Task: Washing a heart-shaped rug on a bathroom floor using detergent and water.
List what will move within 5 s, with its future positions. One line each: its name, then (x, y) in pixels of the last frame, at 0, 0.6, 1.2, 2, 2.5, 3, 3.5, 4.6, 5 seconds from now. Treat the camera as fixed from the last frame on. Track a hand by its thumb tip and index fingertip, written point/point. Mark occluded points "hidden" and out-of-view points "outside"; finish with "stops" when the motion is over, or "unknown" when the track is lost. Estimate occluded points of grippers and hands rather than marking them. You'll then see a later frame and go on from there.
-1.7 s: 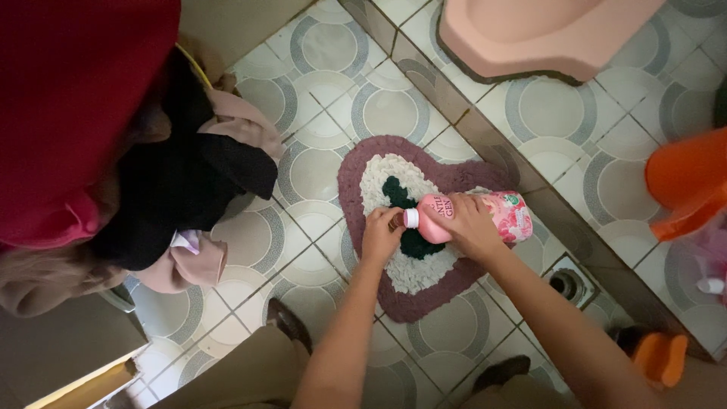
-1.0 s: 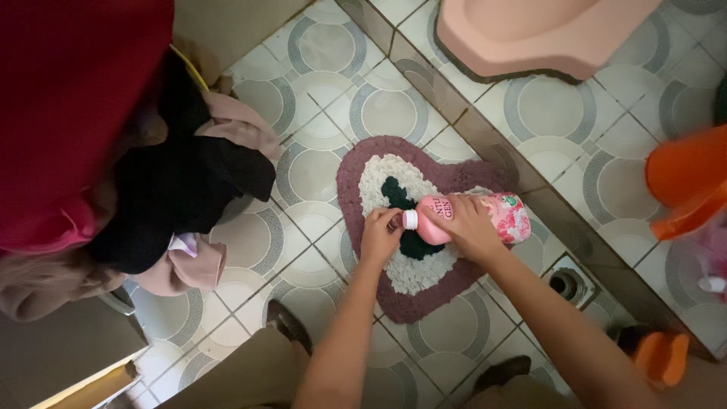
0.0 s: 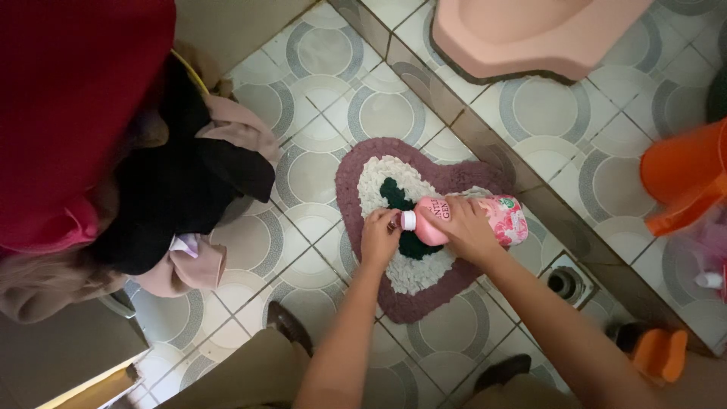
pink detergent bottle: (468, 220) (467, 222) (466, 220) (461, 200) (467, 178) (465, 149) (475, 108) (465, 91) (464, 95)
small brown bottle cap: (393, 224) (394, 224) (394, 222) (399, 200) (418, 185) (418, 164) (427, 142) (413, 127) (417, 118)
left hand: (399, 228)/(398, 210) (399, 225)/(397, 209) (400, 224)/(399, 208) (407, 205)/(401, 187) (423, 190)/(422, 172) (424, 171)/(421, 153) (434, 143)/(428, 131) (414, 136)/(412, 119) (416, 129)/(416, 110)
right hand: (448, 231)/(421, 207) (447, 226)/(423, 207) (446, 228)/(422, 205) (447, 213)/(459, 170) (445, 197)/(489, 153) (437, 173)/(482, 134) (443, 132)/(486, 101) (436, 121)/(472, 106) (439, 129)/(463, 108)

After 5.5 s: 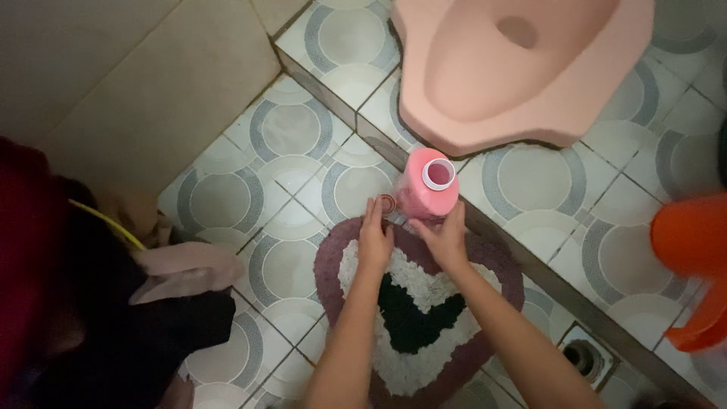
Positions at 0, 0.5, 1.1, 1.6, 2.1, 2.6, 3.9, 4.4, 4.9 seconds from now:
left hand: (389, 227)/(377, 195) (392, 241)/(373, 217) (397, 273)/(386, 244) (408, 327)/(390, 295) (418, 346)/(405, 311) (419, 350)/(410, 313) (423, 345)/(420, 313) (420, 346)/(420, 315) (428, 344)/(422, 310)
right hand: (411, 221)/(441, 197) (409, 262)/(431, 231) (407, 285)/(421, 251) (418, 335)/(421, 297) (427, 362)/(427, 321) (423, 367)/(426, 326) (424, 365)/(435, 325) (422, 369)/(429, 324) (432, 356)/(446, 320)

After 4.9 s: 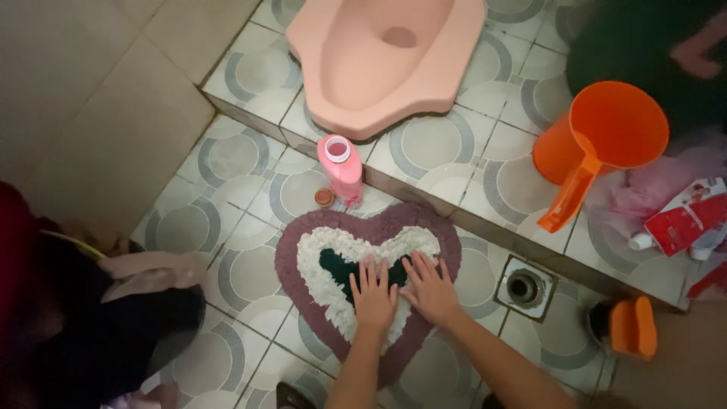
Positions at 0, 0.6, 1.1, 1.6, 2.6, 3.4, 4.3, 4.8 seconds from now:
left hand: (396, 284)/(383, 257) (424, 233)/(410, 198) (472, 160)/(448, 92) outside unknown
right hand: (400, 292)/(404, 258) (436, 233)/(446, 194) (500, 160)/(528, 87) outside unknown

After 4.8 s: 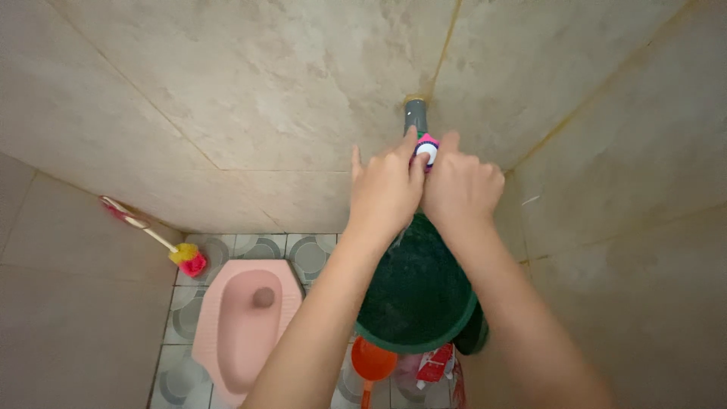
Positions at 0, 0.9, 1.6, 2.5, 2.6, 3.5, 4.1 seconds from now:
orange water dipper: (374, 359) (374, 359) (374, 359) (374, 359) (374, 359) (374, 359) (362, 372)
pink faucet knob: (425, 153) (427, 183) (427, 183) hidden hidden hidden hidden
left hand: (424, 157)/(414, 130) (410, 176)/(396, 132) (406, 231)/(406, 190) (356, 355)/(345, 319) (354, 374)/(344, 338) (356, 390)/(343, 370) (354, 404)/(355, 408)
right hand: (427, 158)/(449, 157) (413, 183)/(453, 119) (419, 232)/(442, 175) (370, 353)/(391, 309) (368, 370)/(390, 328) (364, 384)/(385, 372) (361, 400)/outside

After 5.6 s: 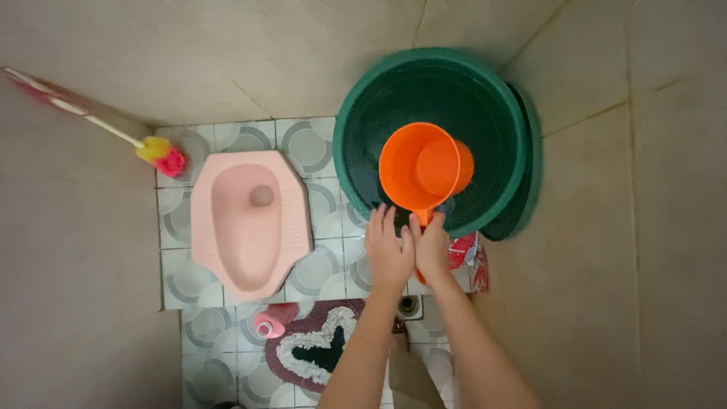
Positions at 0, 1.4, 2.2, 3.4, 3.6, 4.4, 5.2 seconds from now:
orange water dipper: (425, 166) (425, 169) (412, 172) (393, 200) (376, 229) (389, 295) (388, 280)
left hand: (405, 229)/(391, 208) (407, 220)/(387, 194) (409, 221)/(387, 191) (392, 262)/(342, 224) (381, 290)/(332, 251) (400, 347)/(355, 316) (392, 321)/(361, 302)
right hand: (411, 215)/(428, 217) (411, 219)/(429, 218) (411, 227)/(422, 214) (389, 268)/(397, 262) (376, 297)/(383, 289) (406, 356)/(409, 342) (416, 319)/(416, 304)

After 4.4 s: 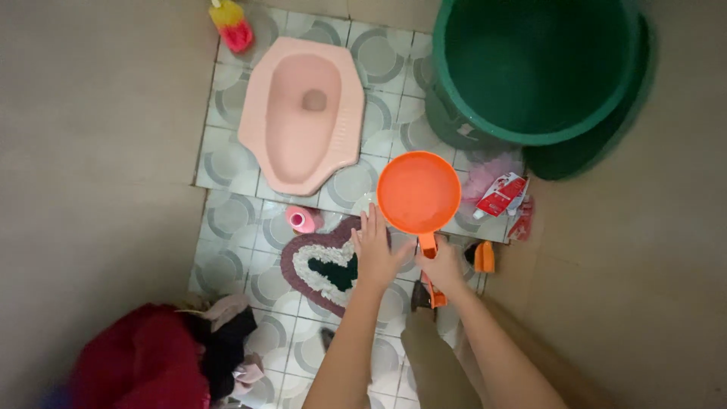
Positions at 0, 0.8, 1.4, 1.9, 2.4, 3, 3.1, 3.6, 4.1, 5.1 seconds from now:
orange water dipper: (418, 193) (410, 193) (388, 195) (386, 200) (386, 200) (386, 200) (386, 200) (386, 200) (390, 188) (377, 214)
left hand: (415, 243)/(379, 206) (405, 229)/(380, 205) (398, 222)/(367, 205) (391, 220)/(371, 204) (391, 220)/(380, 208) (386, 207)/(381, 200) (385, 207)/(381, 203) (387, 202)/(383, 206) (387, 200)/(381, 196) (371, 234)/(361, 220)
right hand: (417, 254)/(422, 244) (426, 236)/(430, 223) (411, 228)/(413, 219) (393, 210)/(396, 197) (392, 201)/(391, 194) (392, 206)/(394, 199) (396, 207)/(398, 201) (392, 200)/(396, 197) (406, 191)/(405, 191) (398, 218)/(398, 223)

